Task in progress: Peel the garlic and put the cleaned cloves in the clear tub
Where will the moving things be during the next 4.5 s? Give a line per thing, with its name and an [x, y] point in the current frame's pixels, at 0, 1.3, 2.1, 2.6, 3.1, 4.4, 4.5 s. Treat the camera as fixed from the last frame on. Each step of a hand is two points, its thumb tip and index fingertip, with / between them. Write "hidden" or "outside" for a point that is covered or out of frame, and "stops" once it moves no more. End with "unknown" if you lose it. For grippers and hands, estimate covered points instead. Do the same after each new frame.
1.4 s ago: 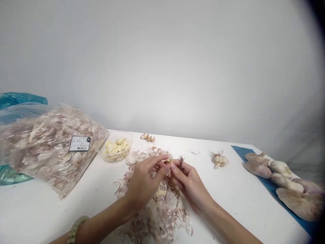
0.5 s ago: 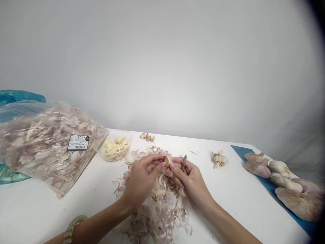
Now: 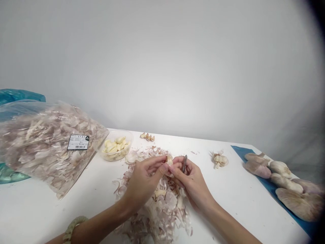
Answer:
garlic clove: [170, 161] [164, 165] stops
metal tweezers: [184, 164] [191, 164] [185, 168] [184, 169] [184, 170] [183, 179] [183, 180]
left hand: [169, 164]/[168, 155] [166, 160]/[167, 158] [164, 158]/[170, 157] [165, 158]/[171, 157] [165, 158]/[170, 156] [163, 158]/[170, 162] [163, 158]/[169, 161]
right hand: [171, 164]/[172, 164] [193, 154]/[179, 153] [181, 169]/[176, 164] [183, 169]/[173, 164] [184, 169]/[173, 167] [183, 179]/[173, 177] [183, 180]/[173, 177]

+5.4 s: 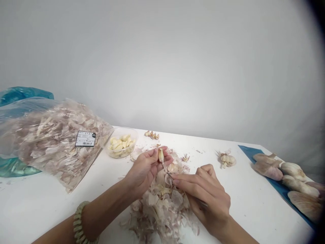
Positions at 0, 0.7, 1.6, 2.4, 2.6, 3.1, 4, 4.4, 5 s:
garlic clove: [161, 156] [158, 154] [162, 155] [162, 157] [163, 156] [170, 162] [171, 164] [173, 166] [173, 168]
metal tweezers: [184, 186] [183, 184] [186, 171] [189, 169] [191, 168] [196, 163] [195, 162] [196, 161] [195, 164]
left hand: [160, 151]/[165, 150] [158, 150]/[163, 147] [162, 150]/[167, 149] [163, 152]/[168, 152] [163, 151]/[168, 153] [171, 155]/[175, 163] [173, 157]/[177, 157] [175, 159]/[177, 158] [175, 160]/[175, 160]
right hand: [185, 184]/[175, 183] [183, 183]/[173, 183] [185, 171]/[178, 168] [184, 169]/[179, 164] [186, 168]/[180, 163] [188, 164]/[186, 160] [187, 164]/[186, 159] [187, 163]/[188, 158] [187, 165]/[187, 164]

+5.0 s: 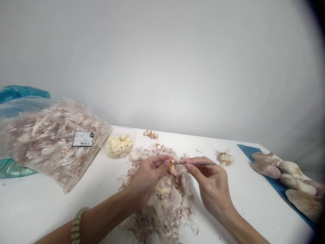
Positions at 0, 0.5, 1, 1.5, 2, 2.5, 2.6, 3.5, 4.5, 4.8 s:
garlic clove: [172, 167] [170, 166] [171, 164] [172, 166] [173, 168] [173, 166] [172, 166] [168, 158] [163, 152] [162, 151]
metal tweezers: [194, 163] [193, 163] [194, 160] [194, 161] [195, 162] [197, 164] [198, 164] [199, 169] [201, 164] [199, 163]
left hand: [174, 160]/[174, 160] [173, 160]/[172, 160] [176, 162]/[172, 159] [179, 168]/[172, 161] [181, 171]/[177, 162] [181, 170]/[177, 162] [180, 169]/[177, 162] [168, 153]/[175, 157] [163, 148]/[170, 146] [161, 147]/[168, 145]
right hand: [186, 165]/[186, 163] [185, 164]/[185, 162] [187, 162]/[187, 158] [187, 162]/[188, 159] [188, 163]/[189, 161] [190, 166]/[191, 164] [190, 166]/[192, 164] [190, 172]/[193, 171] [196, 166]/[199, 166] [196, 164]/[198, 164]

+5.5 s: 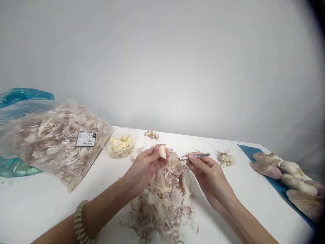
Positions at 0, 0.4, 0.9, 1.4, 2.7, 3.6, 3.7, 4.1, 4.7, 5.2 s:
garlic clove: [162, 151] [160, 150] [161, 151] [162, 153] [166, 156] [172, 162] [171, 161] [170, 162] stops
metal tweezers: [196, 157] [182, 164] [181, 165] [187, 160] [193, 157] [190, 158] [190, 158] [193, 159] [194, 162] [193, 162]
left hand: [162, 148]/[166, 151] [160, 146]/[162, 149] [161, 147]/[162, 151] [162, 147]/[163, 154] [165, 152]/[168, 149] [175, 161]/[176, 158] [178, 164]/[179, 160] [178, 168]/[172, 157] [175, 167]/[173, 159] [172, 164]/[174, 162]
right hand: [190, 156]/[189, 157] [174, 166]/[174, 168] [174, 167]/[172, 166] [182, 159]/[180, 160] [191, 153]/[186, 153] [188, 157]/[182, 156] [189, 157]/[183, 156] [190, 158]/[185, 155] [189, 164]/[185, 159] [189, 164]/[185, 159]

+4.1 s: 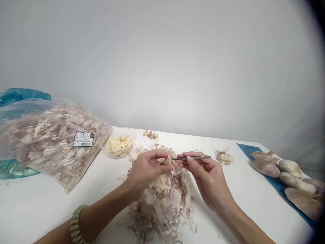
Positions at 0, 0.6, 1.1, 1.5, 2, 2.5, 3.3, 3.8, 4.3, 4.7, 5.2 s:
garlic clove: [168, 161] [166, 162] [165, 162] [166, 163] [167, 164] [166, 161] [172, 168] [170, 164] [166, 160] [161, 154] [158, 151]
metal tweezers: [191, 158] [192, 162] [191, 162] [192, 162] [192, 162] [191, 163] [197, 158] [196, 160] [193, 163] [188, 169] [184, 169]
left hand: [175, 168]/[170, 157] [173, 167]/[171, 159] [170, 164]/[172, 161] [170, 164]/[172, 162] [170, 166]/[175, 161] [170, 165]/[171, 158] [174, 161]/[178, 172] [170, 159]/[173, 165] [168, 155]/[168, 163] [164, 151]/[163, 156] [159, 146]/[161, 152]
right hand: [188, 158]/[183, 155] [187, 164]/[183, 158] [187, 164]/[182, 158] [187, 163]/[183, 159] [188, 163]/[184, 161] [186, 163]/[184, 161] [193, 159]/[189, 157] [191, 162]/[188, 160] [187, 164]/[184, 164] [179, 171]/[174, 173] [177, 171]/[172, 172]

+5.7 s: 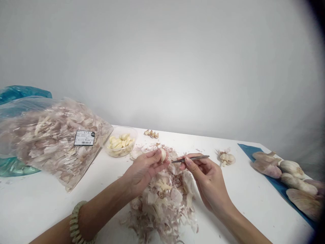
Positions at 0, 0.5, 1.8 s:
garlic clove: [162, 155] [169, 157] [172, 159]
metal tweezers: [190, 159] [195, 157] [198, 160]
left hand: [166, 150]/[164, 158] [171, 155]/[176, 158] [173, 162]/[181, 155]

